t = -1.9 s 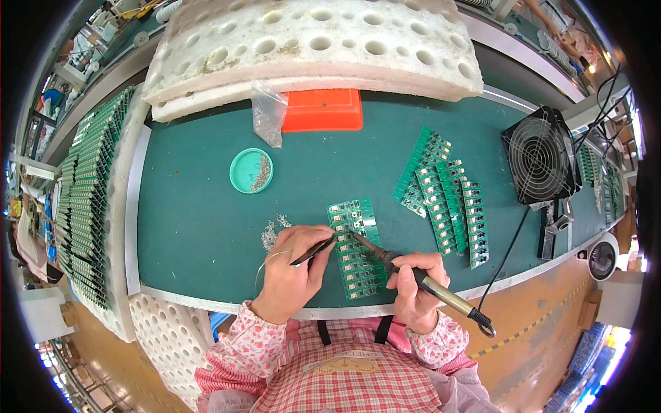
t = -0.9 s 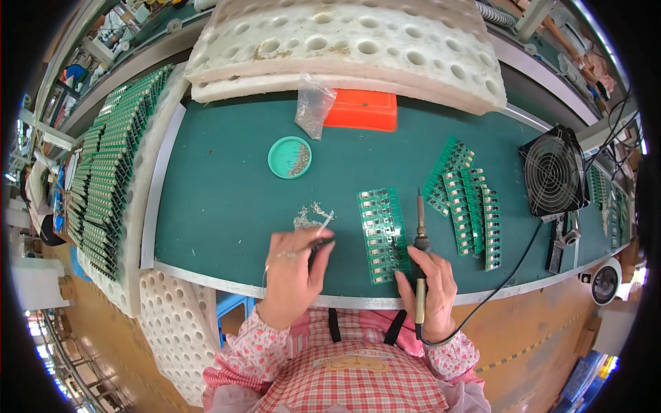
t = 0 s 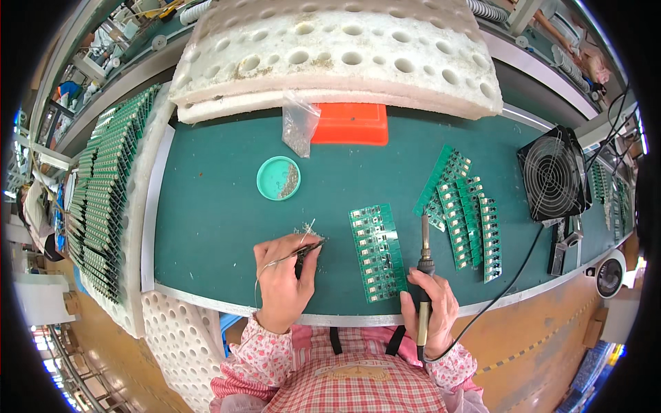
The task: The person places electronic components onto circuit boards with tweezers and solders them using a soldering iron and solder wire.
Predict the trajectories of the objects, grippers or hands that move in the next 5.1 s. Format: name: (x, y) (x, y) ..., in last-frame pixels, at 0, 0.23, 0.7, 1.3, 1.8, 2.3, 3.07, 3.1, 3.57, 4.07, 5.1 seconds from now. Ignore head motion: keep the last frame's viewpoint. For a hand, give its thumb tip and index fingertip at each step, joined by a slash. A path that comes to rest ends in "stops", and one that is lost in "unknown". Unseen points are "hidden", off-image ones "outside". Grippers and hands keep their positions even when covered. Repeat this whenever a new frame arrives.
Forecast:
soldering iron: (424, 285) (425, 285) (425, 288) (424, 288) (421, 287) (420, 289) (442, 283) (442, 283) (436, 283) (437, 284) (419, 298)
black tweezers: (304, 250) (303, 251) (301, 253) (299, 253) (332, 256) (336, 259) (337, 261) stops
thin solder wire: (279, 259) (279, 261) (278, 262) (277, 261) (308, 263) stops
left hand: (313, 250)/(314, 246) (313, 251)/(315, 246) (311, 251)/(312, 248) (312, 252)/(314, 246) (345, 253)/(349, 247) (348, 254)/(350, 249) stops
right hand: (401, 292)/(417, 273) (402, 293)/(418, 273) (403, 293)/(417, 275) (402, 294)/(416, 275) (396, 293)/(412, 273) (394, 295)/(411, 275) (427, 279)/(431, 268) (427, 278)/(431, 266) (419, 281)/(423, 269) (419, 280)/(423, 270) (393, 285)/(401, 281)

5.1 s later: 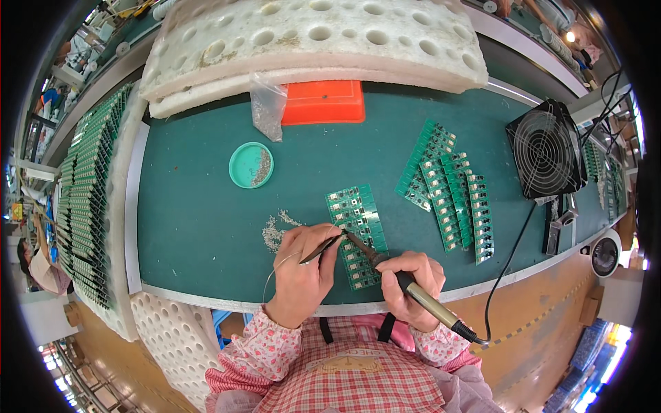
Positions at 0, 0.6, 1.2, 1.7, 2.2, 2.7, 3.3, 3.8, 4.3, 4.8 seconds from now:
black tweezers: (321, 248) (304, 248) (276, 240) (278, 243) (277, 243) (315, 255) (315, 258) (318, 259) stops
thin solder wire: (289, 256) (279, 259) (254, 252) (255, 254) (254, 254) (288, 263) stops
left hand: (332, 242)/(336, 230) (317, 244)/(318, 235) (288, 239)/(288, 232) (292, 237)/(291, 235) (292, 237)/(290, 233) (330, 250)/(333, 242) stops
right hand: (378, 270)/(386, 266) (392, 280)/(400, 272) (390, 282)/(398, 273) (394, 284)/(401, 274) (393, 285)/(401, 274) (390, 286)/(399, 275) (393, 291)/(401, 276) stops

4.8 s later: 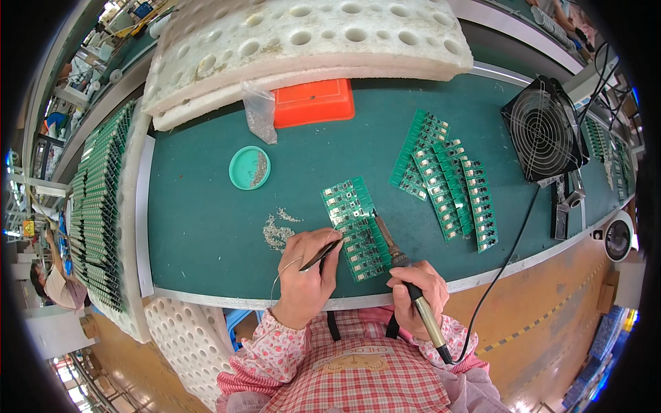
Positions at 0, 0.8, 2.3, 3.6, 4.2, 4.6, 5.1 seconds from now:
soldering iron: (412, 285) (421, 278) (410, 277) (390, 261) (391, 262) (392, 262) (399, 267)
black tweezers: (321, 255) (321, 256) (323, 256) (274, 249) (277, 254) (275, 255) (310, 256)
thin solder wire: (293, 260) (292, 261) (295, 261) (251, 261) (254, 265) (254, 266) (284, 264)
left hand: (335, 245)/(336, 235) (333, 246)/(336, 235) (335, 247)/(336, 235) (285, 248)/(285, 241) (289, 249)/(289, 244) (289, 249)/(290, 245) (326, 252)/(326, 242)
right hand: (391, 284)/(398, 268) (401, 279)/(398, 269) (389, 267)/(387, 264) (378, 266)/(378, 240) (377, 267)/(378, 242) (378, 268)/(379, 244) (380, 269)/(387, 250)

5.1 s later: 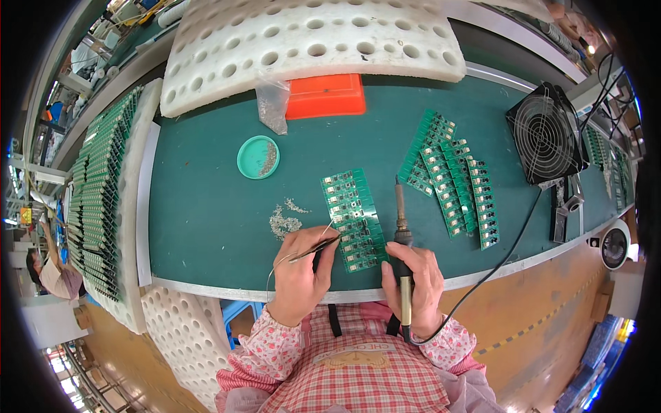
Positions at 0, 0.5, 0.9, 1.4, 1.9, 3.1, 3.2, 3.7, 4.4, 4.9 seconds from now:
soldering iron: (404, 261) (403, 261) (415, 272) (435, 270) (432, 272) (430, 275) (417, 276) (434, 267) stops
black tweezers: (316, 248) (318, 251) (319, 251) (318, 247) (317, 250) (305, 248) (298, 253) (308, 245) stops
thin solder wire: (289, 255) (291, 256) (291, 257) (292, 253) (291, 256) (277, 261) (276, 262) (284, 256) stops
left hand: (332, 244)/(333, 234) (332, 244)/(335, 234) (332, 245)/(334, 234) (333, 242)/(335, 231) (330, 244)/(334, 234) (316, 249)/(315, 242) (310, 254)/(309, 246) (320, 243)/(319, 235) (320, 245)/(319, 240) (320, 244)/(318, 240)
right hand: (385, 264)/(394, 243) (384, 264)/(393, 243) (391, 267)/(402, 251) (413, 264)/(422, 254) (412, 266)/(419, 256) (410, 265)/(415, 257) (403, 267)/(406, 258) (415, 260)/(421, 250) (413, 265)/(420, 255) (414, 266)/(420, 256)

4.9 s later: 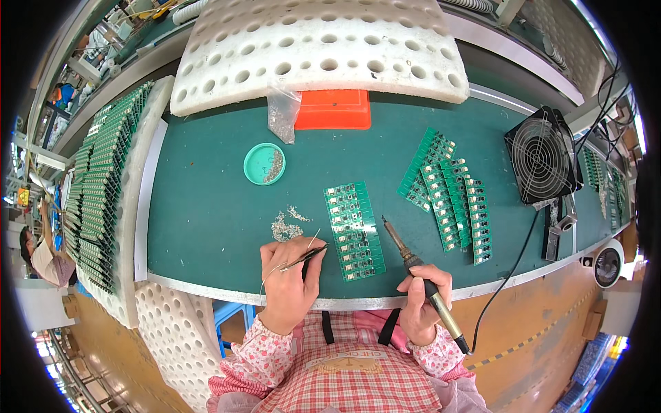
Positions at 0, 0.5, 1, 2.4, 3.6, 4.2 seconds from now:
soldering iron: (427, 283) (426, 285) (425, 286) (417, 291) (408, 282) (400, 286)
black tweezers: (306, 255) (314, 255) (313, 257) (320, 256) stops
left hand: (318, 252)/(318, 248) (328, 252)/(331, 245) (328, 253)/(332, 244) (332, 252)/(336, 244) stops
right hand: (409, 278)/(415, 268) (408, 279)/(414, 269) (405, 279)/(413, 271) (398, 291)/(396, 279) (387, 275)/(388, 271) (379, 278)/(383, 275)

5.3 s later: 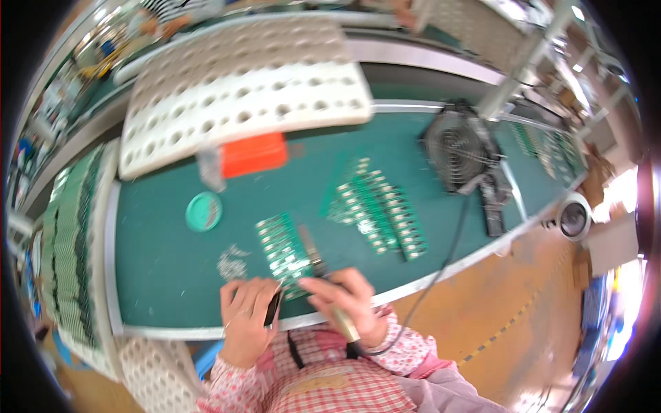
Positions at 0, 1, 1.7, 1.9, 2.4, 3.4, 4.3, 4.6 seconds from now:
soldering iron: (330, 292) (324, 279) (341, 284) (342, 285) (341, 285) (360, 296) (359, 297) (360, 310)
black tweezers: (274, 307) (227, 288) (234, 271) (236, 272) (235, 272) (260, 294) (266, 297) (266, 296)
thin solder wire: (243, 315) (208, 299) (216, 283) (218, 283) (216, 283) (241, 299) stops
left hand: (277, 300)/(279, 287) (238, 285)/(237, 280) (246, 269)/(245, 263) (246, 269)/(246, 263) (244, 270)/(245, 265) (276, 290)/(275, 281) stops
right hand: (313, 297)/(306, 284) (308, 296)/(304, 272) (321, 294)/(320, 273) (322, 296)/(321, 275) (321, 296)/(320, 275) (338, 293)/(342, 286) (338, 294)/(341, 287) (342, 312)/(347, 300)

